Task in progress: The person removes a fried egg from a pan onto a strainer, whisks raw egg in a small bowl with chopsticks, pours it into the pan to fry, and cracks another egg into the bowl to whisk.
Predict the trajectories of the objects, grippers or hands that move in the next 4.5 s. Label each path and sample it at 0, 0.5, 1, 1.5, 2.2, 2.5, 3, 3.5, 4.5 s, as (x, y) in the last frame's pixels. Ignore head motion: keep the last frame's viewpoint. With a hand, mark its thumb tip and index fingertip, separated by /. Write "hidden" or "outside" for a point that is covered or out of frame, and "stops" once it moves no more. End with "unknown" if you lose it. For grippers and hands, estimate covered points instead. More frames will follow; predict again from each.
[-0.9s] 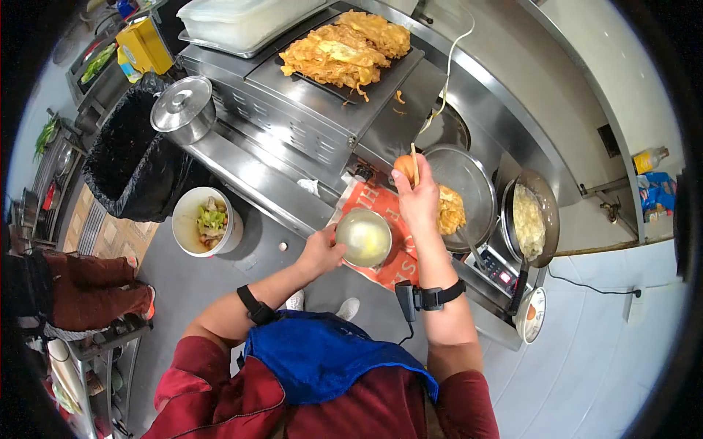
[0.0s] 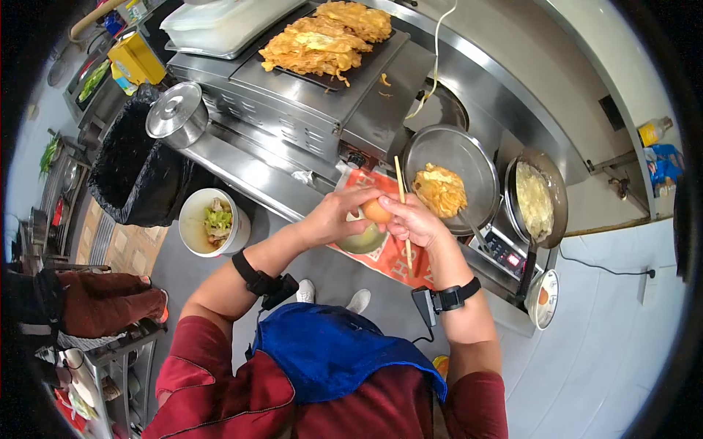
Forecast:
brown egg: (377, 211) (370, 214) (368, 218) (360, 217) (377, 218) (375, 216) (369, 223) (189, 206) hidden
wooden chopsticks: (404, 214) (388, 208) (378, 220) (372, 219) (391, 226) (388, 229) (395, 217) (436, 230) (413, 256)
left hand: (366, 224)/(381, 192) (361, 225)/(368, 202) (365, 228)/(369, 204) (365, 228)/(371, 202) (357, 227)/(380, 207) (361, 224)/(379, 209) (360, 242)/(373, 214) (200, 221)/(187, 204) (333, 234)/(337, 220)
right hand: (383, 198)/(375, 204) (369, 221)/(366, 199) (374, 228)/(373, 197) (376, 226)/(374, 192) (390, 230)/(386, 201) (385, 233)/(386, 201) (366, 230)/(364, 213) (447, 204)/(426, 195) (401, 236)/(399, 245)

